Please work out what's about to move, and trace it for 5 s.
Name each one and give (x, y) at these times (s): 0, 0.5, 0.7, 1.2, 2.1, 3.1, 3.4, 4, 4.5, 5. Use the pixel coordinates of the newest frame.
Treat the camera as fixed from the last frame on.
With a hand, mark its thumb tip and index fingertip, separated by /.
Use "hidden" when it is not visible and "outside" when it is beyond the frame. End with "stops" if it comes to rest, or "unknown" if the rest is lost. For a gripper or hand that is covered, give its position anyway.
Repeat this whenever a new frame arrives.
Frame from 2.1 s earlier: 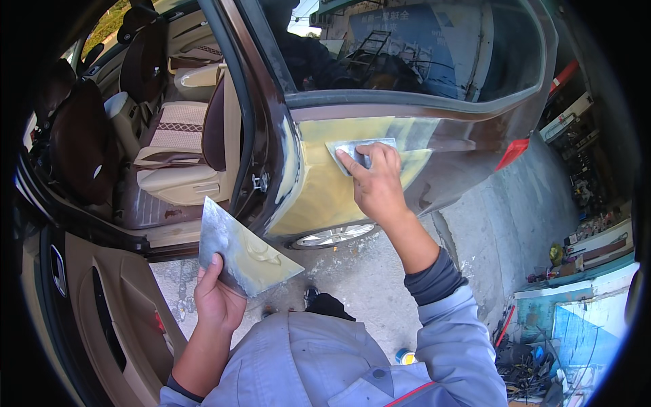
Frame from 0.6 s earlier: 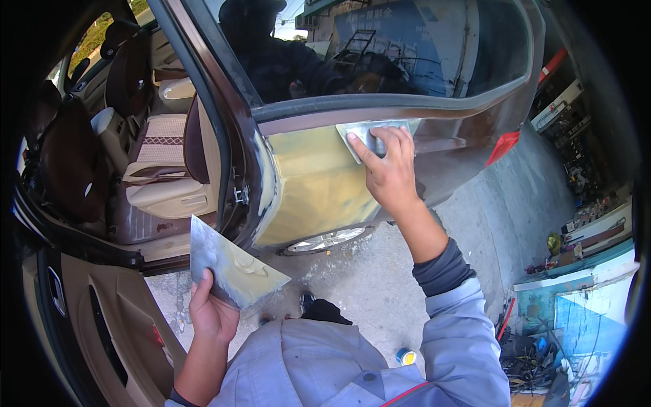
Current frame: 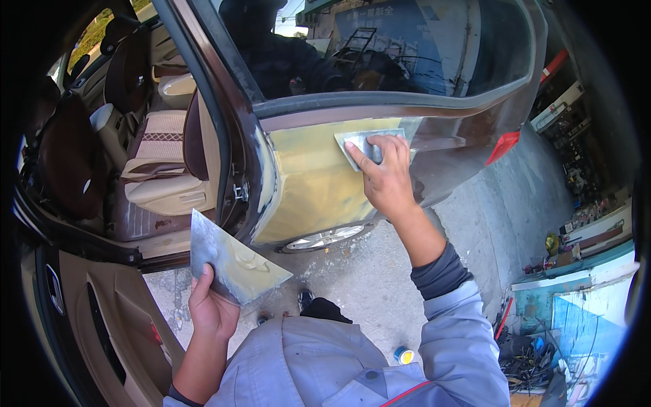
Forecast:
large metal putty plate with filler: (230, 264) (240, 262) (244, 261) (255, 259) (253, 268) (205, 280) (248, 310) (199, 306) (213, 302) (278, 273)
small metal putty spreader: (371, 148) (367, 160) (366, 167) (402, 207) (329, 267) (272, 291) (280, 315) (265, 348) (295, 321) (408, 230)
right hand: (369, 165)/(348, 148) (368, 177)/(346, 159) (369, 183)/(345, 166) (425, 209)/(421, 187) (337, 282)/(321, 258) (275, 301)/(274, 279) (299, 309)/(300, 290) (275, 363)/(261, 345) (299, 324)/(302, 300) (429, 219)/(427, 203)

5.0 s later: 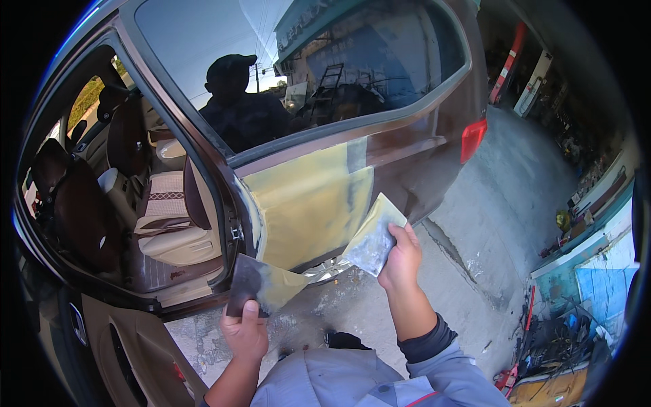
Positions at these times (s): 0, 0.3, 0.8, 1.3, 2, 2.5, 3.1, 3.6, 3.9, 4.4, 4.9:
large metal putty plate with filler: (263, 285) (266, 287) (273, 288) (276, 284) (278, 287) (283, 287) (250, 340) (243, 339) (258, 323) (260, 302) (257, 305)
small metal putty spreader: (375, 236) (374, 163) (368, 151) (368, 160) (365, 199) (342, 272) (304, 341) (312, 326) (315, 317) (306, 296) (297, 297)
left hand: (252, 302)/(246, 283) (251, 301)/(246, 284) (260, 302)/(256, 286) (262, 298)/(259, 282) (265, 299)/(260, 283) (263, 295)/(261, 278) (235, 341)/(244, 327) (226, 347)/(232, 333) (243, 332)/(249, 319) (250, 311)/(253, 298) (253, 317)/(249, 308)
right hand: (391, 222)/(387, 209) (375, 179)/(359, 161) (367, 169)/(350, 154) (368, 178)/(351, 166) (370, 207)/(355, 197) (353, 286)/(334, 272) (296, 325)/(292, 323) (314, 314)/(311, 311) (318, 309)/(313, 307) (310, 290)/(307, 285) (303, 299)/(300, 290)

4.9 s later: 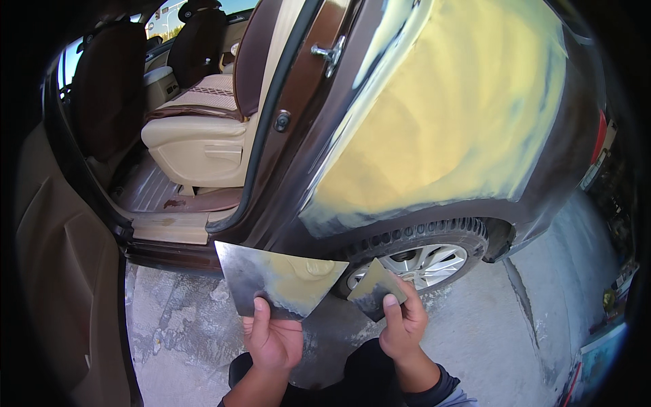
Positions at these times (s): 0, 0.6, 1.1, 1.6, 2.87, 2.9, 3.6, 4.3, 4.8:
large metal putty plate with filler: (277, 279) (273, 321) (282, 320) (278, 334) (310, 352) (317, 354) (268, 325) (274, 327) (276, 325)
small metal putty spreader: (375, 290) (320, 325) (354, 318) (326, 329) (350, 345) (356, 339) (342, 226) (328, 215) (332, 225)
left hand: (255, 301)/(256, 277) (270, 353)/(262, 320) (258, 322)/(255, 297) (272, 358)/(265, 331) (294, 360)/(294, 352) (301, 360)/(302, 353) (251, 336)/(255, 320) (258, 336)/(262, 321) unknown
right hand: (388, 297)/(390, 274) (321, 345)/(303, 338) (373, 335)/(359, 304) (328, 347)/(317, 337) (366, 331)/(356, 310) (375, 324)/(364, 305) (344, 261)/(310, 243) (334, 251)/(302, 235) (334, 253)/(306, 237)

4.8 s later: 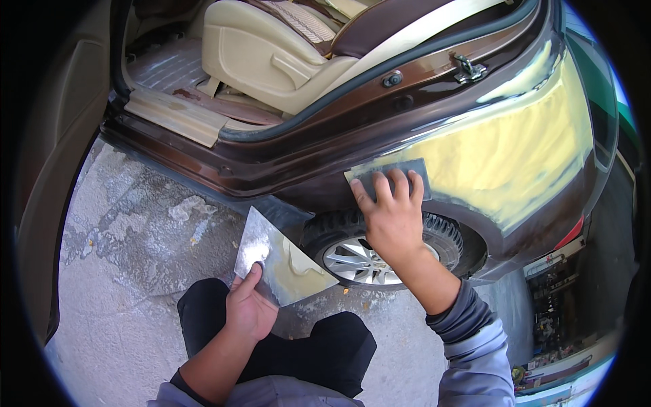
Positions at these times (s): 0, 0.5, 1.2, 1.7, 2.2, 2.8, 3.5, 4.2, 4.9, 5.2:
small metal putty spreader: (388, 182) (382, 200) (399, 207) (420, 168) (418, 164) (417, 172) (403, 201) (459, 187) (458, 150) (459, 149)
right hand: (374, 208)/(357, 182) (369, 222)/(354, 195) (387, 228)/(372, 200) (409, 200)/(389, 172) (408, 197)/(387, 168) (408, 198)/(385, 173) (394, 221)/(375, 194) (451, 210)/(434, 181) (450, 183)/(427, 154) (452, 181)/(430, 152)

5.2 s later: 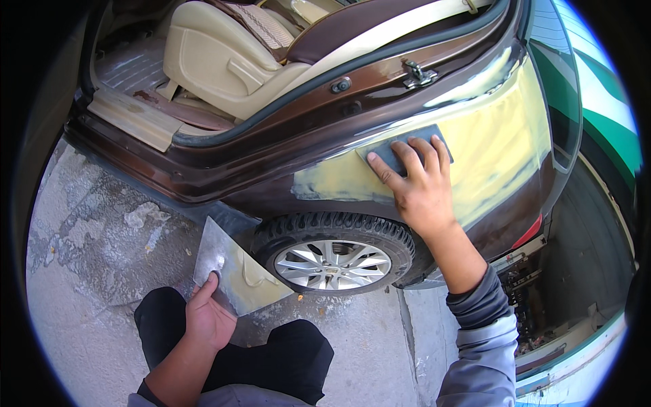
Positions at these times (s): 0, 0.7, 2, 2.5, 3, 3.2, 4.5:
large metal putty plate with filler: (233, 271) (234, 271) (245, 270) (323, 246) (346, 225) (363, 270) (287, 181)
small metal putty spreader: (405, 153) (398, 166) (393, 223) (405, 269) (395, 262) (415, 254) (460, 136)
left hand: (211, 274)/(220, 260) (211, 273)/(222, 260) (221, 268)/(234, 255) (300, 243)/(304, 218) (326, 252)/(329, 221) (356, 273)/(360, 251) (269, 165)/(285, 158)
right hand: (398, 184)/(374, 156) (398, 190)/(372, 163) (386, 243)/(382, 216) (416, 292)/(412, 265) (400, 265)/(405, 243) (439, 242)/(434, 224) (449, 166)/(435, 139)

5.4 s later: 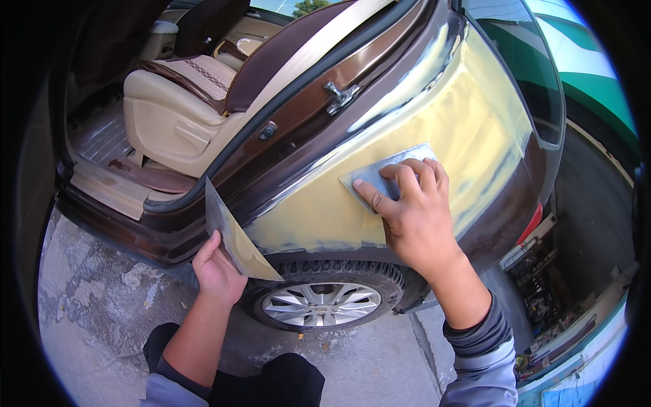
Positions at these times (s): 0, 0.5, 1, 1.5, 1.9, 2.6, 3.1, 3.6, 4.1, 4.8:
large metal putty plate with filler: (234, 240) (233, 239) (232, 238) (233, 243) (281, 269) (253, 255) (245, 258) (241, 262) (254, 264) (276, 282)
small metal putty spreader: (390, 177) (383, 207) (375, 234) (365, 254) (399, 264) (402, 191) (419, 218) (396, 249) (379, 265) (301, 311)
left hand: (214, 228)/(228, 223) (214, 227)/(227, 222) (214, 226)/(226, 222) (214, 234)/(227, 221) (253, 273)/(260, 249) (219, 258)/(233, 238) (214, 261)/(229, 243) (210, 262)/(230, 246) (229, 266)/(240, 248) (262, 314)/(257, 276)
right hand: (392, 210)/(361, 183) (380, 234)/(358, 207) (369, 256)/(349, 230) (357, 275)/(341, 252) (401, 274)/(406, 250) (390, 216)/(369, 187) (414, 240)/(410, 211) (384, 266)/(376, 243) (377, 279)/(373, 258) (305, 329)/(299, 314)

